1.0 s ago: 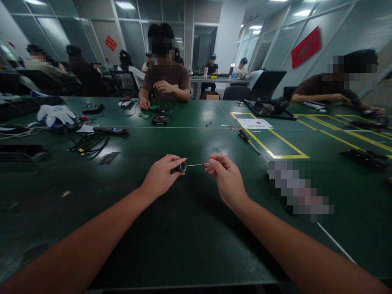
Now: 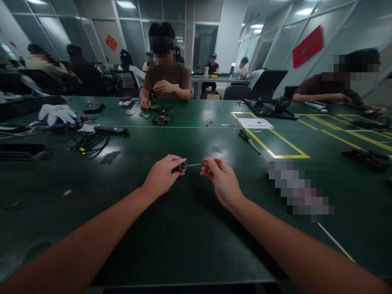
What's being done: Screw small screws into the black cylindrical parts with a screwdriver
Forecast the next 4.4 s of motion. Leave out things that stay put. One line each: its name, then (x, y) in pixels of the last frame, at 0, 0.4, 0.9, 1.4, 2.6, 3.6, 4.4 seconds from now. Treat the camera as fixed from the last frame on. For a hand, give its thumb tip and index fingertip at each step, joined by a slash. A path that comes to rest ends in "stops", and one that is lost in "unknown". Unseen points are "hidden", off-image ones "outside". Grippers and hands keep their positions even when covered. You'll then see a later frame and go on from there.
small red-collared screwdriver: (204, 164) (210, 161) (203, 162) (204, 163) (203, 162) (211, 159) (217, 150)
left hand: (181, 171)/(187, 160) (180, 168)/(188, 158) (181, 170)/(187, 158) (182, 172)/(188, 159) (181, 170)/(187, 158) (181, 169)/(186, 157) (185, 176)/(190, 171)
right hand: (207, 158)/(205, 161) (216, 151)/(214, 157) (208, 157)/(205, 159) (209, 157)/(209, 160) (208, 157)/(204, 158) (216, 151)/(214, 160) (215, 153)/(213, 152)

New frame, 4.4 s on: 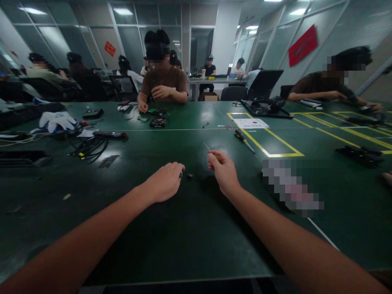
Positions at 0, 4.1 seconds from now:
small red-collared screwdriver: (211, 151) (205, 158)

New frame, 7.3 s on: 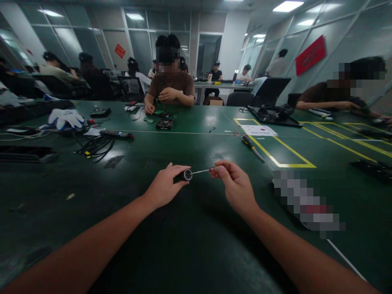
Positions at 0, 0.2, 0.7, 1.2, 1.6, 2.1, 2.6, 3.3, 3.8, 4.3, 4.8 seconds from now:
small red-collared screwdriver: (210, 170) (207, 171) (206, 177) (208, 172) (211, 169) (206, 173) (209, 172) (207, 173) (208, 173) (216, 168) (210, 170)
right hand: (216, 165)/(213, 164) (213, 170)/(210, 167) (211, 172)/(207, 170) (214, 166)/(208, 168) (219, 164)/(214, 165) (208, 174)/(205, 170) (218, 165)/(209, 169) (213, 170)/(212, 168) (213, 166)/(211, 166) (222, 160)/(220, 166) (215, 166)/(211, 166)

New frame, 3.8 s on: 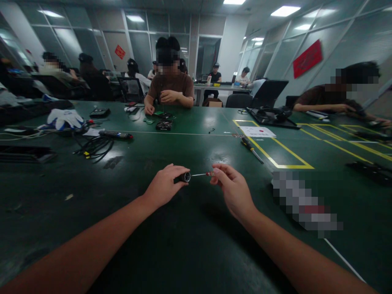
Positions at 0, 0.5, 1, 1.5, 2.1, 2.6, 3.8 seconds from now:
small red-collared screwdriver: (208, 174) (216, 169) (210, 171) stops
right hand: (213, 167)/(211, 167) (222, 161)/(220, 167) (215, 167)/(211, 167) (215, 167)/(209, 171) (214, 167)/(210, 169) (218, 165)/(214, 167) (218, 165)/(212, 162)

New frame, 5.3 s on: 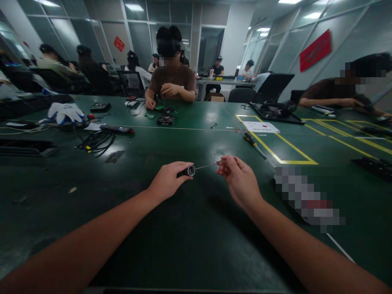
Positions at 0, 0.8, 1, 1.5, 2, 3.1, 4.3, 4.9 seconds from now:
small red-collared screwdriver: (217, 163) (213, 166) (214, 169) (217, 169) (215, 165) (216, 169) (213, 170) (213, 167)
right hand: (227, 155)/(222, 159) (220, 159)/(216, 159) (222, 157)/(214, 159) (224, 156)/(218, 163) (222, 158)/(216, 161) (222, 158)/(218, 162) (223, 159)/(212, 165) (219, 160)/(213, 162)

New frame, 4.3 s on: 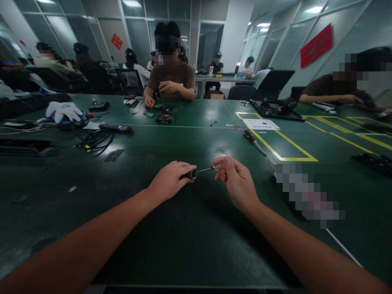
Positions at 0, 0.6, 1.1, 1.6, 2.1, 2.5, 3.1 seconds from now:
small red-collared screwdriver: (213, 167) (214, 164) (215, 162) (212, 165) (215, 164) (215, 162) (225, 155)
right hand: (224, 156)/(213, 162) (220, 157)/(214, 160) (224, 154)/(220, 157) (218, 159)/(213, 161) (221, 158)/(217, 159) (221, 157)/(216, 158) (217, 163)/(219, 150)

